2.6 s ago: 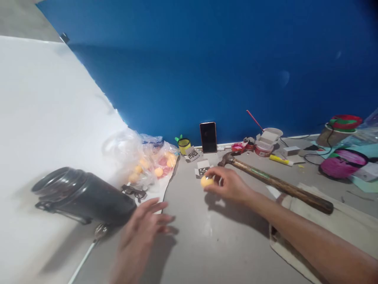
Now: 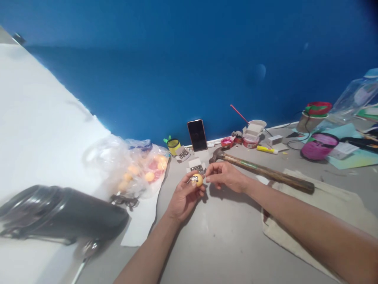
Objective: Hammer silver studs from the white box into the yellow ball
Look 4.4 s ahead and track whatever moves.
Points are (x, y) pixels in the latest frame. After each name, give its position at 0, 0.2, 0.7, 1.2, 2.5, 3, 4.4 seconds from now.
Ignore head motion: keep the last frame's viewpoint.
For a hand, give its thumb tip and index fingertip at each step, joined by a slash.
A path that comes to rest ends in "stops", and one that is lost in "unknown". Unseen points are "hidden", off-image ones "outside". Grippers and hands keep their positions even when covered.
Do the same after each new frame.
wooden-handled claw hammer: (259, 170) (259, 170) (259, 170) (259, 170) (259, 170) (264, 170) (249, 164)
left hand: (200, 183)/(198, 172) (201, 183)/(198, 173) (205, 185)/(202, 176) (205, 185)/(203, 176) (208, 186)/(204, 176) (204, 185)/(200, 174) (200, 185)/(197, 179)
right hand: (204, 181)/(206, 178) (203, 180)/(205, 180) (205, 182)/(206, 180) (205, 183)/(206, 181) (206, 186)/(207, 183) (221, 160)/(224, 159) (218, 161)/(219, 156)

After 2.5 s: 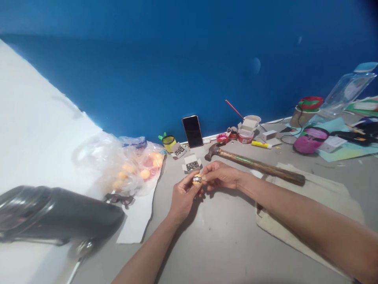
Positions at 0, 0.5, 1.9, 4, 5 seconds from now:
yellow studded ball: (197, 180) (193, 176) (192, 179) (193, 182) (183, 178)
wooden-handled claw hammer: (253, 164) (258, 164) (243, 159) (252, 169) (252, 169)
left hand: (203, 182)/(200, 171) (199, 181)/(195, 170) (196, 180)/(192, 175) (196, 185)/(195, 177) (187, 180)/(185, 174)
right hand: (201, 181)/(202, 178) (217, 156)/(219, 154) (213, 157)/(214, 152) (259, 104)/(250, 118) (200, 166)/(200, 168)

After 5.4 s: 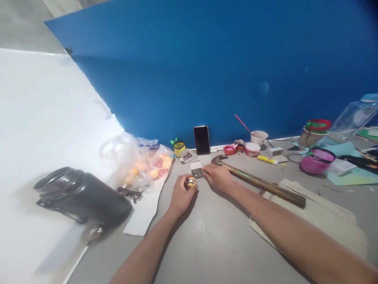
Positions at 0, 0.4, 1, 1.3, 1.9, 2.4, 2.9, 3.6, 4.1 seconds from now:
small gray-white box: (276, 151) (276, 151) (276, 151) (276, 151) (276, 151) (276, 151) (276, 151) (282, 137) hidden
right hand: (205, 174)/(204, 173) (207, 175)/(207, 176) (208, 173)/(207, 174) (199, 167)/(197, 169) (198, 172)/(197, 174) (197, 170)/(196, 171) (201, 167)/(201, 167) (271, 143)/(273, 144) (175, 164)/(171, 161)

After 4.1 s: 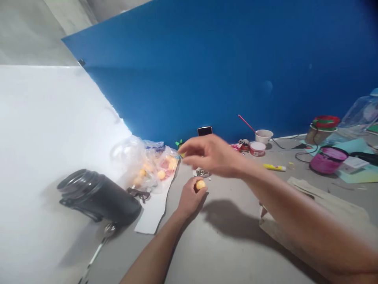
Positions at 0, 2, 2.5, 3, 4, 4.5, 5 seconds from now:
yellow studded ball: (200, 185) (202, 185) (202, 185) (199, 183) (197, 178) (198, 180) (199, 181)
yellow glue stick: (274, 167) (277, 149) stops
silver stud: (210, 179) (210, 179) (210, 179) (210, 179) (206, 172) (202, 176) (202, 178)
right hand: (182, 164)/(178, 160) (278, 147)/(276, 144) (278, 147)/(281, 144) (215, 170)/(215, 170) (204, 172)/(208, 173) (202, 179)/(204, 179) (202, 179)/(204, 181)

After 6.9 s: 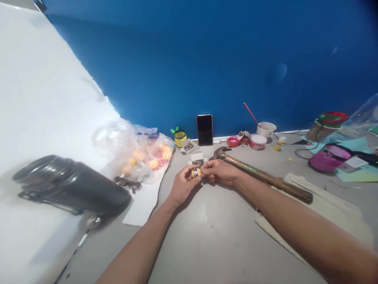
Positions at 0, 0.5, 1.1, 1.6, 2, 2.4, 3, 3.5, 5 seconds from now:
right hand: (201, 172)/(203, 173) (202, 170)/(204, 171) (201, 172)/(203, 173) (200, 173)/(203, 174) (201, 173)/(203, 174) (201, 174)/(202, 174) (201, 175)/(203, 174) (201, 175)/(203, 174) (226, 162)/(231, 158)

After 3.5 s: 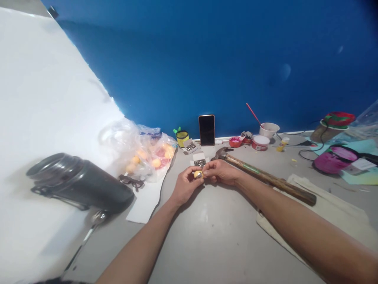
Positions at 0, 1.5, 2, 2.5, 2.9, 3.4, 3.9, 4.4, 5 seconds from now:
wooden-handled claw hammer: (263, 175) (263, 170) (253, 163) (250, 156) (252, 156) (252, 160) (271, 172) (268, 171) (268, 170)
right hand: (203, 174)/(204, 174) (228, 162)/(232, 159) (215, 158)/(216, 157) (214, 152)/(216, 153) (215, 151)/(216, 149) (214, 158)/(215, 158) (232, 156)/(232, 153) (223, 153)/(224, 153) (199, 164)/(199, 164)

